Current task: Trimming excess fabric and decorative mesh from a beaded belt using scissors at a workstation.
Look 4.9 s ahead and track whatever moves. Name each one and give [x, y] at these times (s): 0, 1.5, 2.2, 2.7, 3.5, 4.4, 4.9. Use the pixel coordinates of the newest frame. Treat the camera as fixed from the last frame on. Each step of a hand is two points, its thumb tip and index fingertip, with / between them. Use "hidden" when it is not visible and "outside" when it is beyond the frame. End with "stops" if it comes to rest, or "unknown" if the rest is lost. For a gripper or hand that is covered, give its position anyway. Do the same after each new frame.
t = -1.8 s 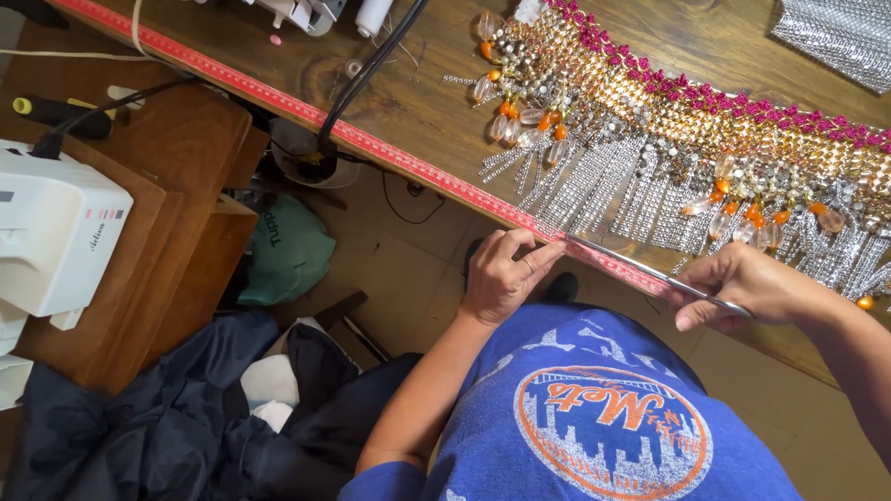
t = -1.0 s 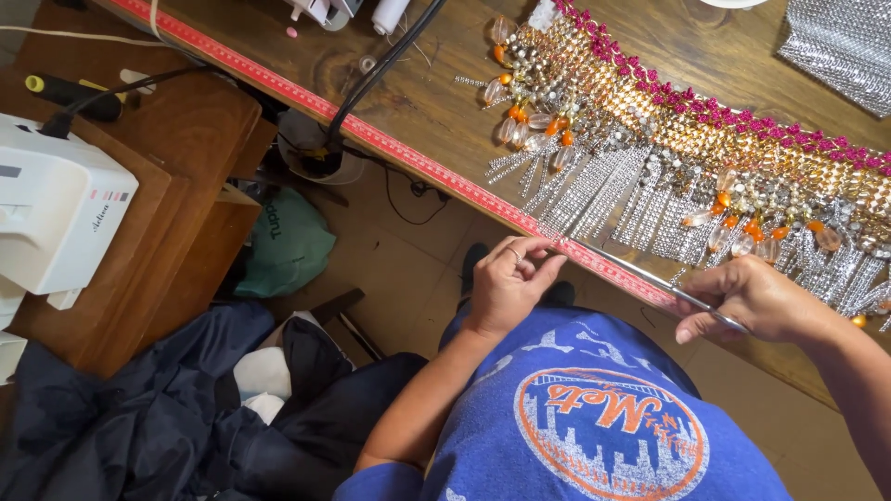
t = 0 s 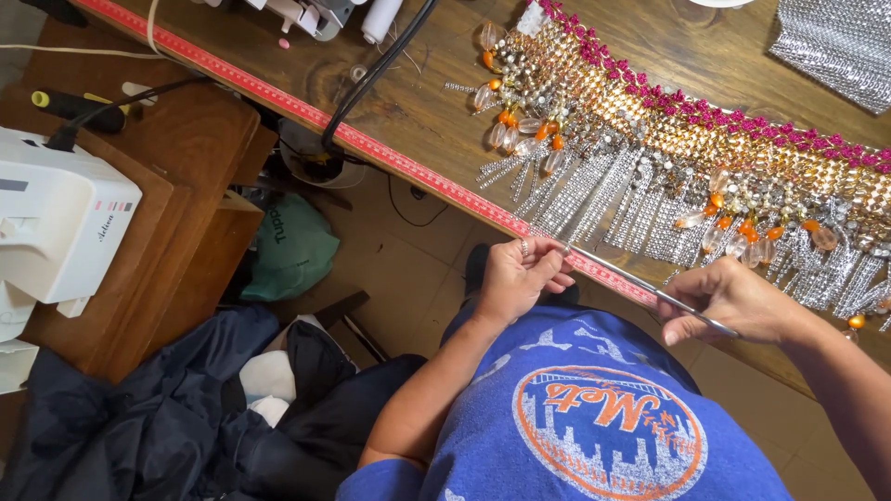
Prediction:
silver metal scissors: [646, 287] [699, 268] [680, 295] [651, 291] [639, 284] stops
left hand: [563, 254]/[568, 253] [657, 288]/[654, 282] [650, 285]/[663, 277] [545, 261]/[538, 257] [546, 257]/[539, 246] stops
right hand: [659, 342]/[674, 332] [697, 329]/[697, 305] [680, 348]/[709, 341] [657, 336]/[677, 336] [654, 332]/[676, 328] [650, 333]/[667, 328] [655, 338]/[683, 327]

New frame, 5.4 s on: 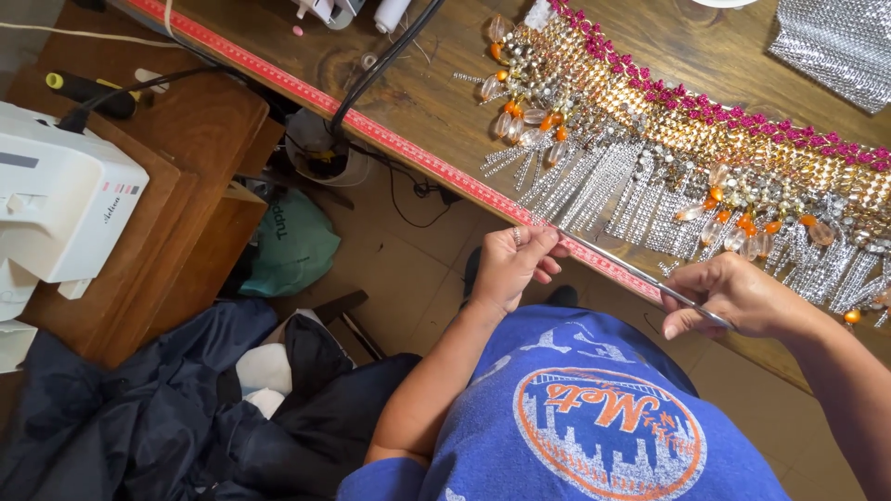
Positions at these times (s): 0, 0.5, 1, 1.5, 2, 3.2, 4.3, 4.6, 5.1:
silver metal scissors: [645, 278] [648, 281] [653, 284] [650, 286] [649, 285] [619, 267] [765, 172] [773, 181] [773, 181]
left hand: [554, 234]/[559, 237] [560, 237]/[564, 240] [535, 229]/[534, 218] [565, 241]/[570, 244] [566, 241]/[568, 243] [561, 240]/[563, 248] [667, 269]/[669, 265] [665, 271]/[667, 264] [656, 241]/[661, 246]
right hand: [661, 336]/[689, 325] [665, 338]/[697, 328] [667, 343]/[699, 332] [665, 344]/[693, 328] [663, 346]/[692, 327] [627, 316]/[652, 292] [785, 232]/[793, 192] [814, 238]/[819, 227] [666, 301]/[700, 286]

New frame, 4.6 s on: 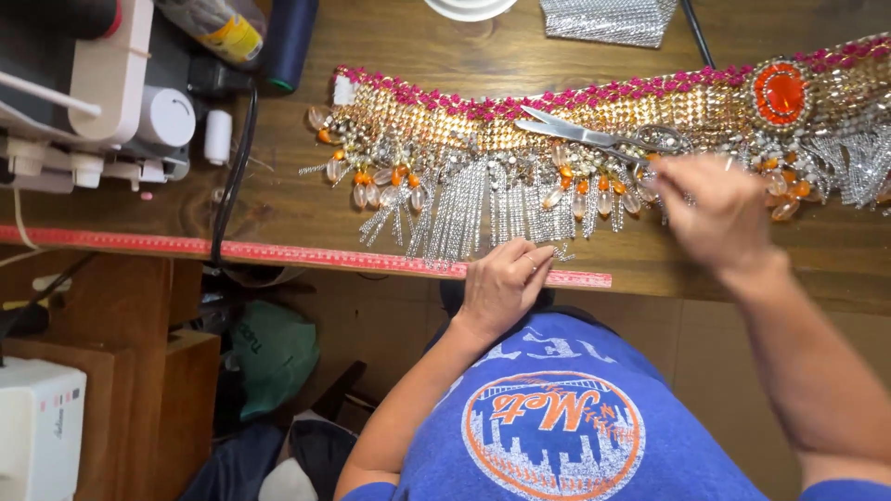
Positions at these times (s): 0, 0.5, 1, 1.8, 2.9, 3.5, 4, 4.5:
silver metal scissors: [601, 139] [601, 139] [601, 139] [601, 139] [601, 139] [591, 135] [627, 63] outside
beaded fringed belt: [773, 118] [773, 118] [773, 118] [773, 118] [773, 118] [773, 112] [682, 124] [747, 120]
left hand: [551, 260]/[550, 253] [531, 239]/[537, 241] [574, 222]/[605, 194] [628, 207]/[638, 196] [476, 166]/[481, 148] [362, 102]/[333, 91] [353, 94]/[340, 83] [310, 95]/[295, 74]
right hand: [653, 178]/[652, 168] [562, 288]/[579, 265] [561, 309]/[613, 252] outside unknown

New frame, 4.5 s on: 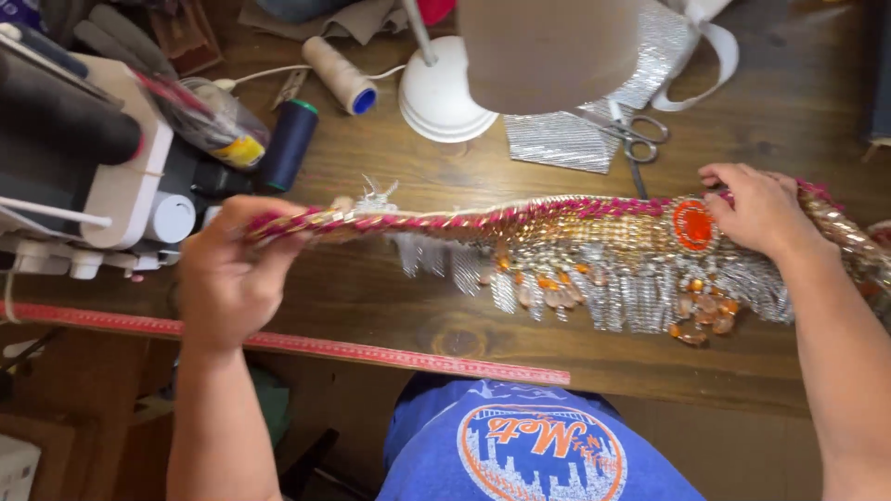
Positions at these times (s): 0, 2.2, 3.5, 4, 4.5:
beaded fringed belt: [689, 237] [566, 258] hidden [609, 270] [584, 254]
right hand: [710, 197]/[700, 174] [828, 340]/[822, 316] unknown

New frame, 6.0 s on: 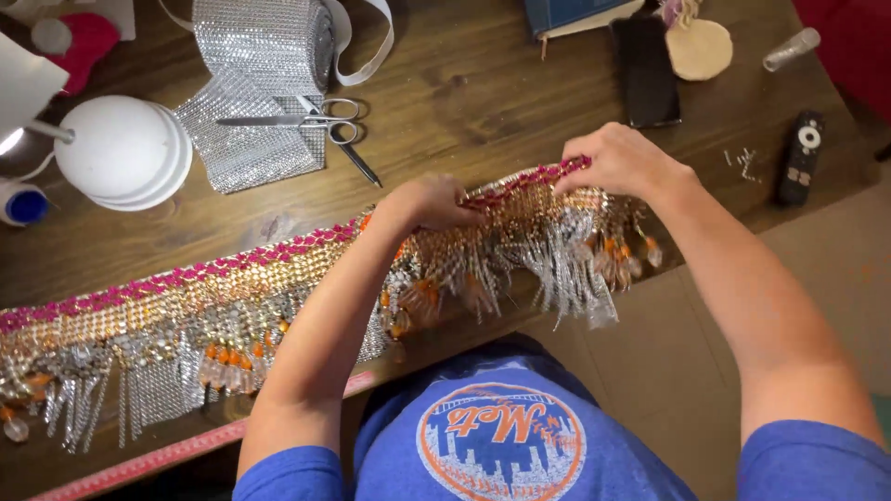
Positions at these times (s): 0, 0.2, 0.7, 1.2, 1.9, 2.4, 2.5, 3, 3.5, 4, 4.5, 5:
beaded fringed belt: [404, 264] [381, 243] [382, 242] [384, 243] [376, 245] [373, 252] [377, 252] [423, 229] [423, 229] [424, 233] [461, 257] [422, 245]
left hand: [488, 227]/[460, 215] [488, 194]/[496, 174] [543, 267]/[557, 232] [566, 249]/[564, 225] [600, 182]/[580, 161] [581, 165]/[566, 138] [584, 172]/[587, 131] [678, 309]/[690, 286] [655, 300]/[654, 267] [573, 178]/[552, 158] [593, 162]/[573, 141] [477, 158]/[480, 132]
right hand: [556, 196]/[566, 177] [563, 148]/[573, 125] [611, 239]/[597, 240] [621, 259]/[618, 239] [638, 312]/[635, 306] [673, 272]/[682, 266] [682, 244]/[686, 233] [703, 231]/[708, 202] [713, 230]/[720, 211] [654, 155]/[666, 142] [714, 92]/[720, 71] [621, 204]/[621, 212]

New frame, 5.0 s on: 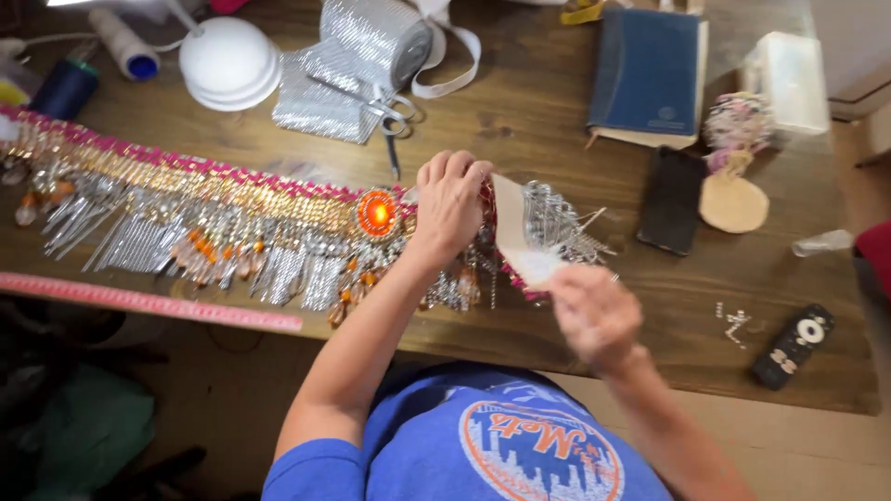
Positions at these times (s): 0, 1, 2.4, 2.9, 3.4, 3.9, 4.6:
silver metal scissors: [369, 100] [369, 100] [369, 100] [369, 100] [362, 106] [384, 155] [267, 298]
beaded fringed belt: [376, 224] [371, 228] [273, 188] [279, 196] [225, 169] [199, 177] [202, 177]
left hand: [475, 194]/[485, 173] [475, 315]/[484, 293] [304, 256]/[319, 242] [286, 247]/[303, 233] [303, 237]/[304, 236] [292, 207]/[304, 213] [252, 211]/[277, 217]
right hand: [560, 279]/[557, 287] [490, 324]/[509, 303] [316, 273]/[354, 222] [420, 175]/[436, 159] [343, 114]/[362, 99] [373, 190]/[372, 184] [229, 334]/[249, 336]

